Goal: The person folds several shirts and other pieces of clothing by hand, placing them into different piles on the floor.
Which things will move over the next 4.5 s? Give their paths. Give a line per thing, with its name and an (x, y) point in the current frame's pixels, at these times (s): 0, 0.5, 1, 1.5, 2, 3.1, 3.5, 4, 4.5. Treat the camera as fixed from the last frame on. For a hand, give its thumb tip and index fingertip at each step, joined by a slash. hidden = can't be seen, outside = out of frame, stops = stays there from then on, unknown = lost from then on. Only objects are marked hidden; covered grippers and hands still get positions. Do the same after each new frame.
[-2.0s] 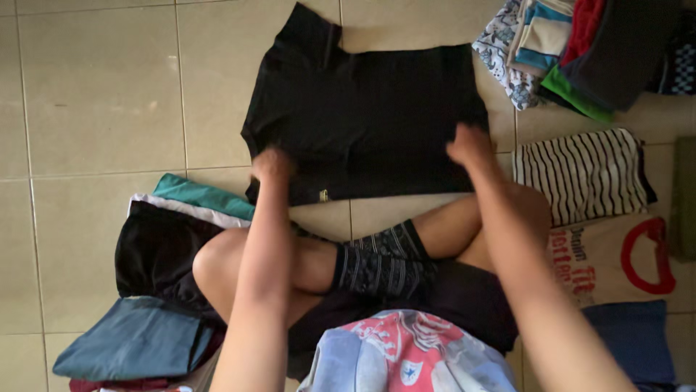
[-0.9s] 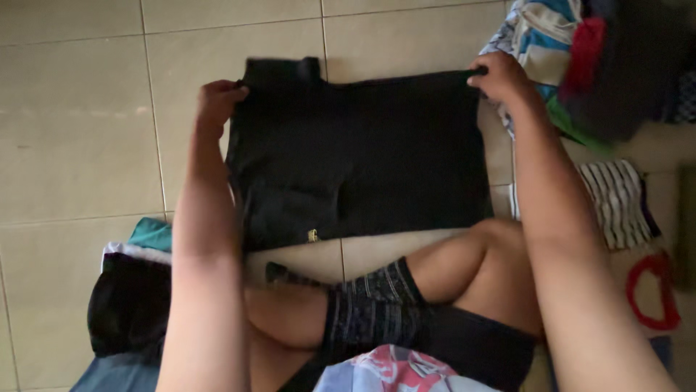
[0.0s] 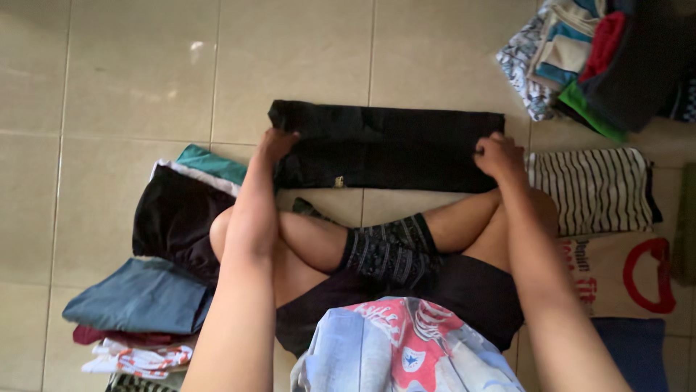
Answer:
black T-shirt with gold logo: (386, 147) (388, 146) (388, 145) (383, 147) (385, 149) (431, 144) (384, 139) (378, 139) (375, 141)
left hand: (298, 134)/(288, 135) (295, 135)/(285, 120) (294, 148)/(295, 145) (358, 166)/(365, 150) (359, 158)/(367, 144) (424, 135)/(423, 128) (359, 133)/(356, 132) (338, 146)/(320, 116) (332, 137)/(303, 128)
right hand: (478, 156)/(480, 150) (358, 122)/(366, 119) (364, 138)/(369, 131) (483, 148)/(524, 143) (485, 150)/(499, 148) (499, 106)/(517, 80) (415, 126)/(416, 112) (395, 175)/(404, 138) (384, 179)/(393, 140)

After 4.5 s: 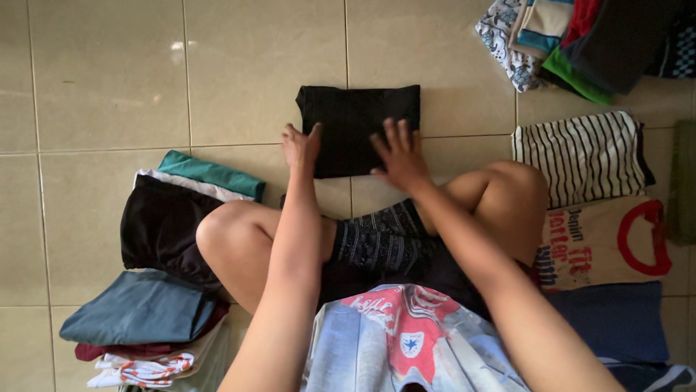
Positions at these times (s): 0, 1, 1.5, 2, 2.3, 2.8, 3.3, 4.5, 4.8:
black T-shirt with gold logo: (360, 130) (386, 121) (388, 124) (390, 120) (390, 120) (450, 147) (602, 301) (609, 304) (628, 311)
left hand: (316, 129)/(286, 123) (254, 96)/(268, 87) (351, 94)/(345, 88) (361, 126)/(339, 119) (370, 131)/(368, 119) (423, 161)/(434, 134) (564, 304)/(607, 273) (561, 305)/(629, 271) (567, 305)/(640, 279)
right hand: (372, 168)/(378, 128) (427, 90)/(444, 77) (425, 111)/(435, 116) (418, 123)/(442, 110) (419, 126)/(427, 124) (484, 161)/(496, 137) (614, 337)/(648, 331) (605, 333)/(638, 318) (647, 361)/(640, 327)

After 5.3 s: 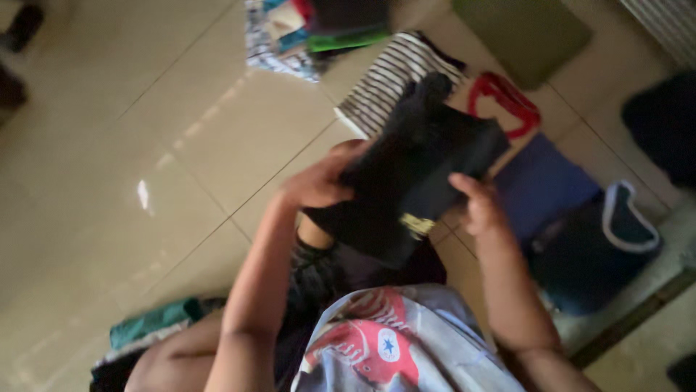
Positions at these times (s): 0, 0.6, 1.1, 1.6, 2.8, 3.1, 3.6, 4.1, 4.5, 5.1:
black T-shirt with gold logo: (405, 174) (233, 129) (236, 143) (239, 151) (239, 151) (239, 151) (239, 151) (239, 151) (244, 155) (208, 165)
olive green folded garment: (522, 35) (522, 35) (522, 35) (522, 35) (529, 18) (536, 22) outside (537, 38) stops
left hand: (349, 196)/(376, 142) (176, 162)/(147, 137) (256, 197)/(226, 181) (235, 205)/(212, 185) (240, 205)/(208, 192) (239, 205)/(206, 196) (239, 209)/(209, 201) (209, 194)/(212, 199) (200, 185)/(213, 177) (171, 197)/(173, 173)
right hand: (461, 180)/(456, 160) (284, 130)/(285, 116) (279, 172)/(263, 148) (340, 84)/(337, 76) (554, 38)/(565, 42) (571, 25)/(582, 25) outside (552, 66)/(571, 63) (354, 138)/(346, 123) (260, 151)/(240, 160)

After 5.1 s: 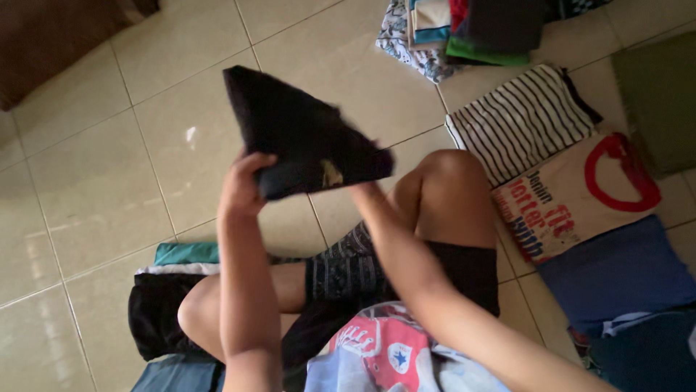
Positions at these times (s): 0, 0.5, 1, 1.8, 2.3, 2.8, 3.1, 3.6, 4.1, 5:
black T-shirt with gold logo: (302, 136) (493, 165) (593, 177) (576, 174) stops
dark gray shirt: (503, 24) (503, 24) (503, 24) (503, 24) outside (506, 39) (398, 104) (316, 178) (303, 176) (341, 155)
left hand: (268, 160)/(274, 136) (419, 156)/(435, 131) (475, 141)/(485, 116) (413, 168)/(416, 143) (415, 170)/(416, 145) (421, 130)/(399, 102) (334, 137)/(330, 124) (293, 201)/(278, 205) (292, 196)/(283, 188) (310, 208)/(295, 186)
right hand: (349, 136)/(326, 138) (558, 220)/(586, 165) (612, 228)/(639, 210) (483, 68)/(481, 45) outside outside (462, 23)/(452, 10) (353, 187)/(349, 160) (319, 185)/(322, 178) (407, 87)/(419, 63)

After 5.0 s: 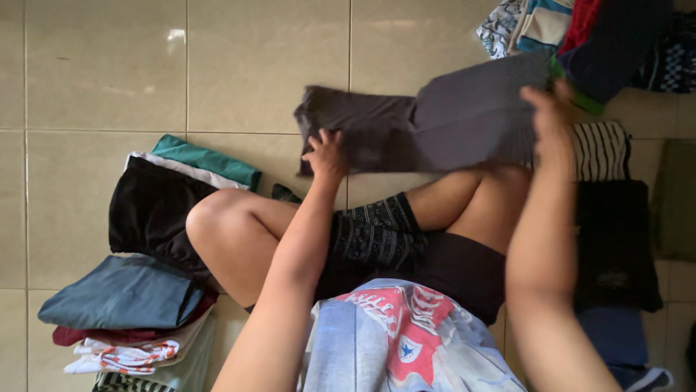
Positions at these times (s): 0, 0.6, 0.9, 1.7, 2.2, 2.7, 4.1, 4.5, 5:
dark gray shirt: (419, 125) (388, 131) (368, 127) (360, 138) (357, 142) (395, 114) (600, 232) (624, 249) (620, 251)
left hand: (347, 161)/(342, 131) (350, 145)/(336, 129) (326, 132)/(319, 129) (322, 131)/(316, 123) (313, 145)/(293, 142) (398, 171)/(386, 122) (508, 238)/(514, 198) (506, 239)/(514, 200) (513, 232)/(513, 194)
right hand: (527, 91)/(551, 72) (445, 85)/(468, 64) (373, 95)/(388, 81) (404, 99)/(411, 86) (391, 135)/(395, 120) (377, 130)/(375, 129) (633, 282)/(628, 274) (665, 295)/(667, 283) (668, 299)/(695, 308)

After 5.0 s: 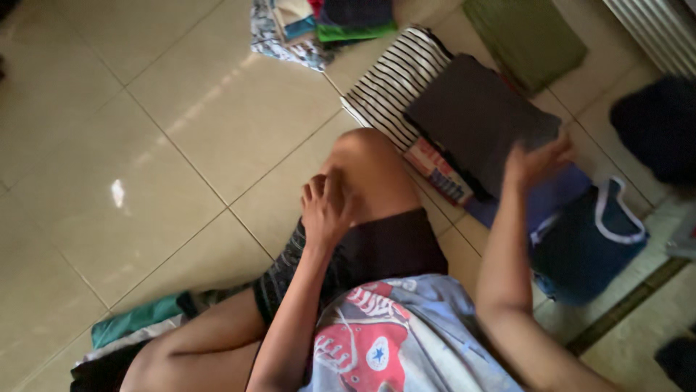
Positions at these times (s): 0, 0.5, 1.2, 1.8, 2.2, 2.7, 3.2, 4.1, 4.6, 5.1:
dark gray shirt: (484, 122) (495, 131) stops
navy blue shirt: (357, 12) (357, 12) outside (221, 146) (238, 208) (215, 205) (286, 159) (255, 184) (250, 193) (240, 193)
red garment: (315, 7) (315, 7) outside (154, 102) (203, 183) (197, 248) (217, 212) (187, 232) (182, 209) (49, 256)
left hand: (355, 197)/(334, 169) (355, 170)/(336, 141) (345, 171)/(328, 143) (162, 209)/(182, 181) (225, 235)/(201, 244) (234, 216)/(227, 213) (244, 228)/(215, 216) (256, 243)/(212, 223) (185, 228)/(182, 223) (33, 251)/outside
right hand: (528, 137)/(550, 127) (357, 35)/(359, 6) outside (269, 87)/(256, 86) (280, 201)/(275, 178) (239, 191)/(239, 188) (324, 78)/(319, 68) (304, 155)/(297, 150) (305, 152)/(304, 152) (292, 132)/(287, 127)

